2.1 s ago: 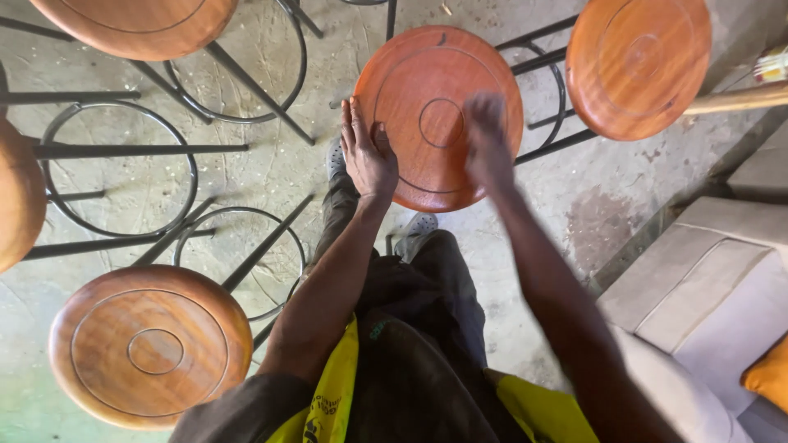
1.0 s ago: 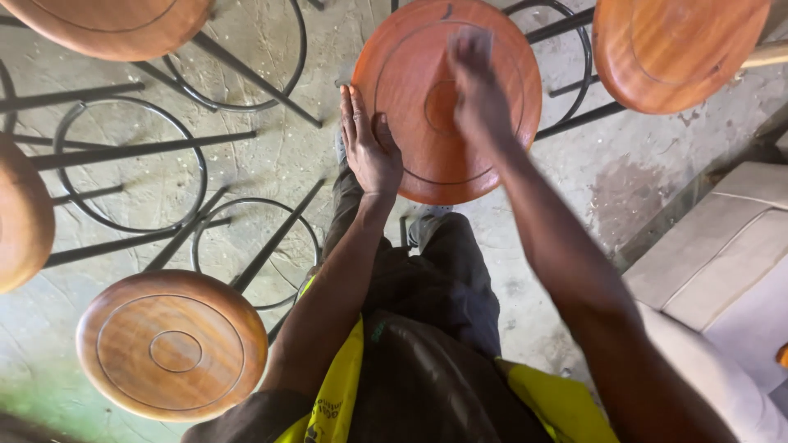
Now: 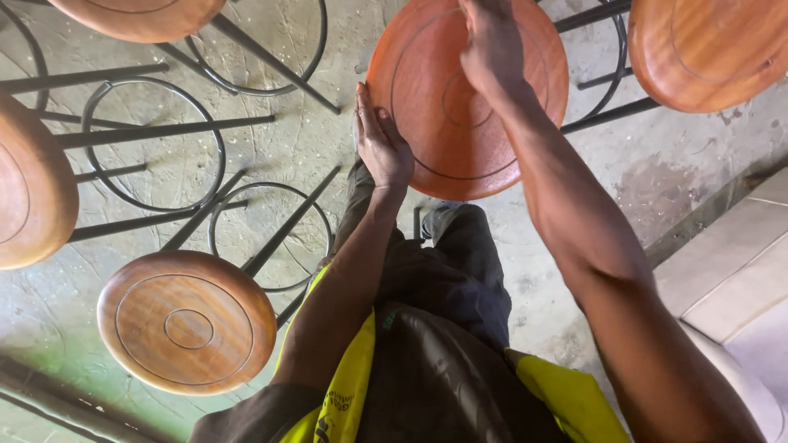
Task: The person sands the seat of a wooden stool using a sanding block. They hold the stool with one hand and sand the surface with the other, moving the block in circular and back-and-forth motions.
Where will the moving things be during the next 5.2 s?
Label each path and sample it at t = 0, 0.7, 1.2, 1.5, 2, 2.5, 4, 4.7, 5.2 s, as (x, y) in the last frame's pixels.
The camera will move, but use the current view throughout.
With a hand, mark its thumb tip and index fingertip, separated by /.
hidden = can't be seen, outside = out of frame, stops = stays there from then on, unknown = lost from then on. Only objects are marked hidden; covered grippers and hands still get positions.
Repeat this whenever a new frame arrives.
left hand: (379, 111)/(360, 86) (378, 115)/(357, 94) (393, 115)/(346, 101) (396, 112)/(343, 100) (395, 109)/(346, 97) (401, 109)/(352, 89) (406, 110)/(357, 95) (407, 108)/(360, 94) (405, 103)/(357, 82)
right hand: (474, 46)/(451, 5) (440, 60)/(391, 27) (382, 87)/(367, 97) (387, 75)/(384, 93) (415, 43)/(379, 28) (542, 37)/outside (544, 132)/(545, 126) (490, 188)/(497, 181) (473, 200)/(477, 197)

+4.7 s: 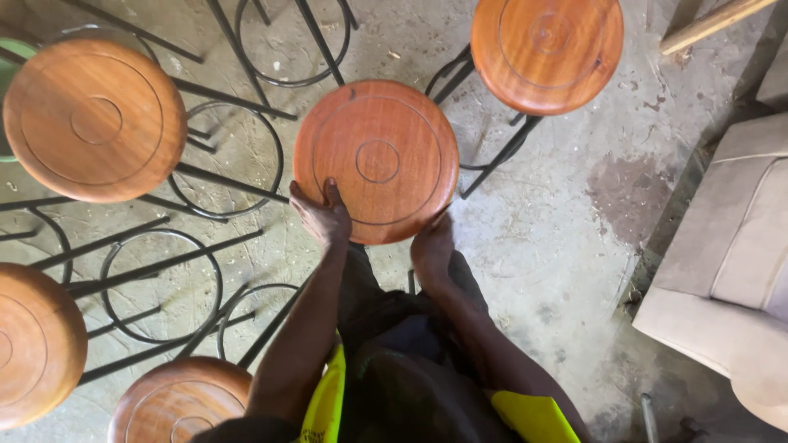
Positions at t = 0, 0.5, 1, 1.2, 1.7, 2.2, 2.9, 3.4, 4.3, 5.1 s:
reddish round wooden stool: (377, 161) (377, 164) (380, 159) (385, 172) (370, 152) (381, 130) (377, 162) (387, 181) (375, 176) (374, 182)
small grey piece of sandpaper: hidden hidden hidden hidden (455, 102) (462, 73) (412, 68) (406, 72) (390, 212) (443, 194)
left hand: (333, 181)/(296, 182) (333, 178)/(293, 175) (350, 106)/(337, 101) (335, 108)/(324, 134) (295, 172)/(282, 191) (307, 167)/(291, 181) (359, 218)/(350, 224) (380, 239)/(369, 241) (342, 187)/(294, 181) (338, 197)/(295, 199)
right hand: (429, 220)/(437, 214) (423, 236)/(427, 233) (426, 204)/(418, 217) (447, 202)/(435, 220) (459, 96)/(454, 102) (475, 74)/(465, 84) (427, 56)/(425, 78) (420, 69)/(418, 86) (386, 238)/(379, 209) (430, 221)/(427, 195)

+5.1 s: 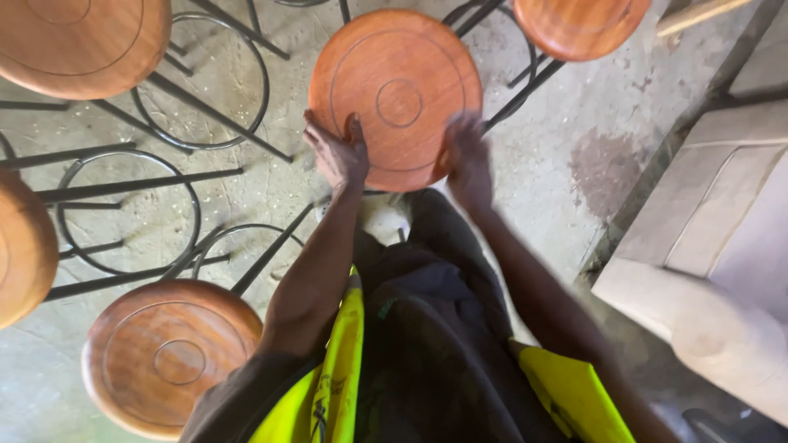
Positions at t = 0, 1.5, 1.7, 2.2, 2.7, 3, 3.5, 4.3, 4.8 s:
reddish round wooden stool: (398, 102) (400, 98) (400, 95) (396, 92) (397, 87) (399, 89) (394, 77) (400, 91) (400, 95)
small grey piece of sandpaper: (465, 126) (462, 59) (380, 98) (416, 9) (455, 25) hidden hidden hidden hidden
left hand: (358, 112)/(309, 109) (355, 109)/(306, 106) (341, 111)/(307, 105) (340, 109)/(305, 105) (341, 104)/(304, 100) (340, 108)/(306, 102) (336, 104)/(302, 100) (343, 109)/(307, 99) (344, 114)/(308, 100)
right hand: (447, 153)/(449, 125) (448, 103)/(439, 71) (398, 126)/(382, 98) (404, 56)/(399, 20) (449, 26)/(446, 19) (319, 98)/(299, 85) (334, 44)/(324, 36) (474, 88)/(473, 90) (474, 115)/(475, 118)

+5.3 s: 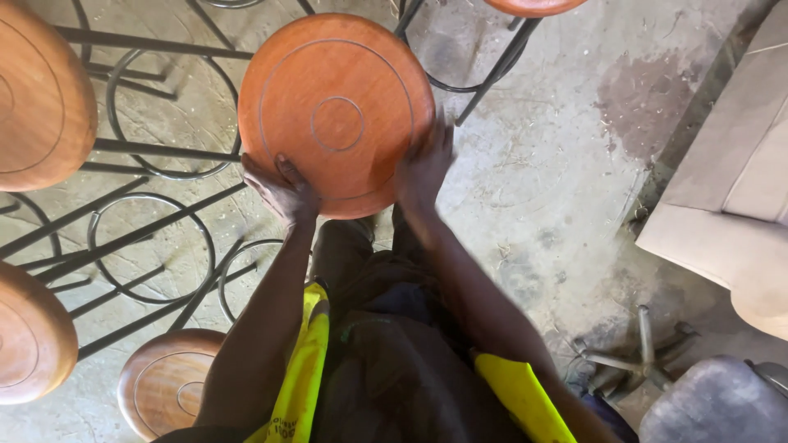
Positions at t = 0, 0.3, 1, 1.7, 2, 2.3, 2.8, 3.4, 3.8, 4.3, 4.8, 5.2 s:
reddish round wooden stool: (336, 121) (338, 122) (335, 121) (337, 124) (332, 124) (325, 120) (334, 115) (329, 122) (323, 122) (322, 130) stops
small grey piece of sandpaper: hidden hidden hidden hidden hidden (379, 30) hidden hidden hidden (219, 73) (303, 66) (363, 63)
left hand: (282, 159)/(240, 152) (283, 161)/(240, 156) (276, 156)/(242, 154) (280, 161)/(240, 157) (272, 159)/(237, 154) (266, 156)/(234, 153) (279, 164)/(238, 156) (272, 163)/(243, 162) (276, 168)/(226, 180) (266, 167)/(229, 173) (254, 175)/(244, 163) (249, 177)/(244, 166)
right hand: (416, 137)/(436, 121) (402, 169)/(431, 147) (417, 84)/(419, 59) (409, 163)/(424, 144) (415, 156)/(410, 158) (372, 32)/(383, 34) (251, 125)/(221, 108) (271, 127)/(231, 133) (264, 166)/(255, 177) (264, 103)/(233, 93) (330, 119)/(301, 83) (377, 117)/(359, 79)

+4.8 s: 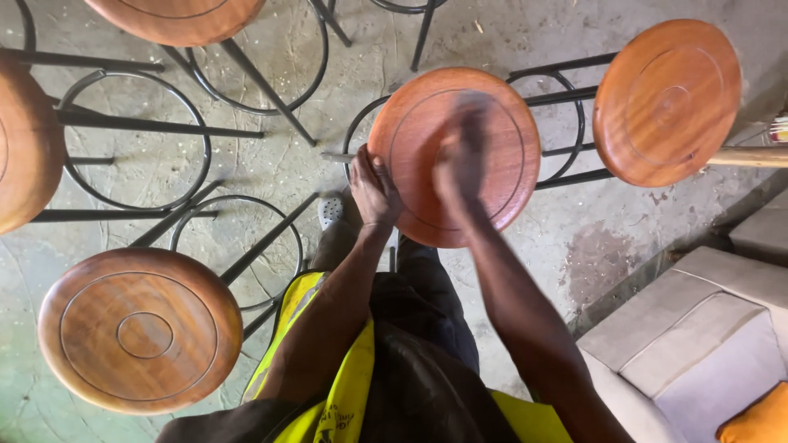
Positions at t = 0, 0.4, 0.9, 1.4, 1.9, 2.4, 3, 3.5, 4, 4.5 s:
small grey piece of sandpaper: (473, 106) (510, 132) (414, 193) (449, 219) (508, 175) (505, 155) (470, 184) (439, 209) stops
left hand: (376, 159)/(367, 142) (371, 158)/(364, 144) (371, 156)/(362, 143) (372, 158)/(363, 143) (374, 157)/(365, 144) (367, 156)/(360, 143) (535, 316)/(546, 291) outside/(655, 425) (623, 406)/(646, 406) (622, 395)/(633, 390)
right hand: (449, 152)/(455, 114) (480, 172)/(493, 139) (437, 230)/(431, 200) (461, 253)/(448, 225) (490, 211)/(491, 182) (483, 195)/(482, 163) (569, 324)/(643, 276) (654, 440)/(787, 438) (638, 427)/outside (625, 415)/outside

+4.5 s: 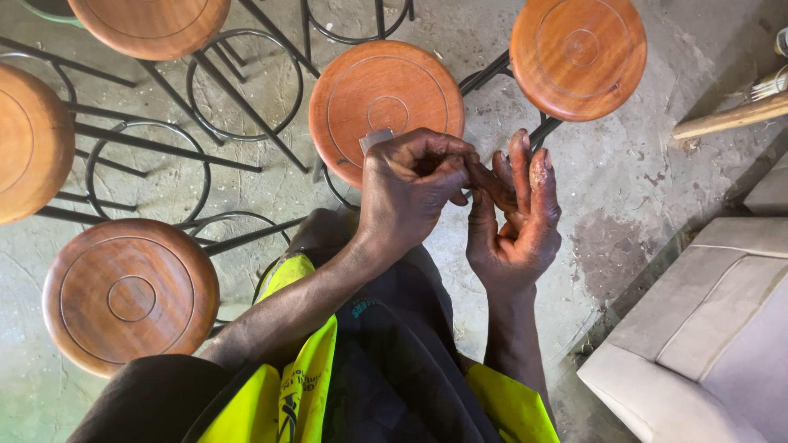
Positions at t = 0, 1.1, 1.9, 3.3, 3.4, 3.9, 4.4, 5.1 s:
left hand: (464, 162)/(472, 155) (506, 196)/(493, 153) (483, 115)/(470, 102) (421, 120)/(408, 90) (419, 119)/(409, 109) (412, 108)/(410, 99) (400, 108)/(400, 97) (368, 28)/outside
right hand: (483, 192)/(545, 162) (653, 145)/(618, 40) (598, 87)/outside (566, 55)/outside (558, 53)/outside (587, 56)/outside (563, 70)/outside (448, 100)/outside

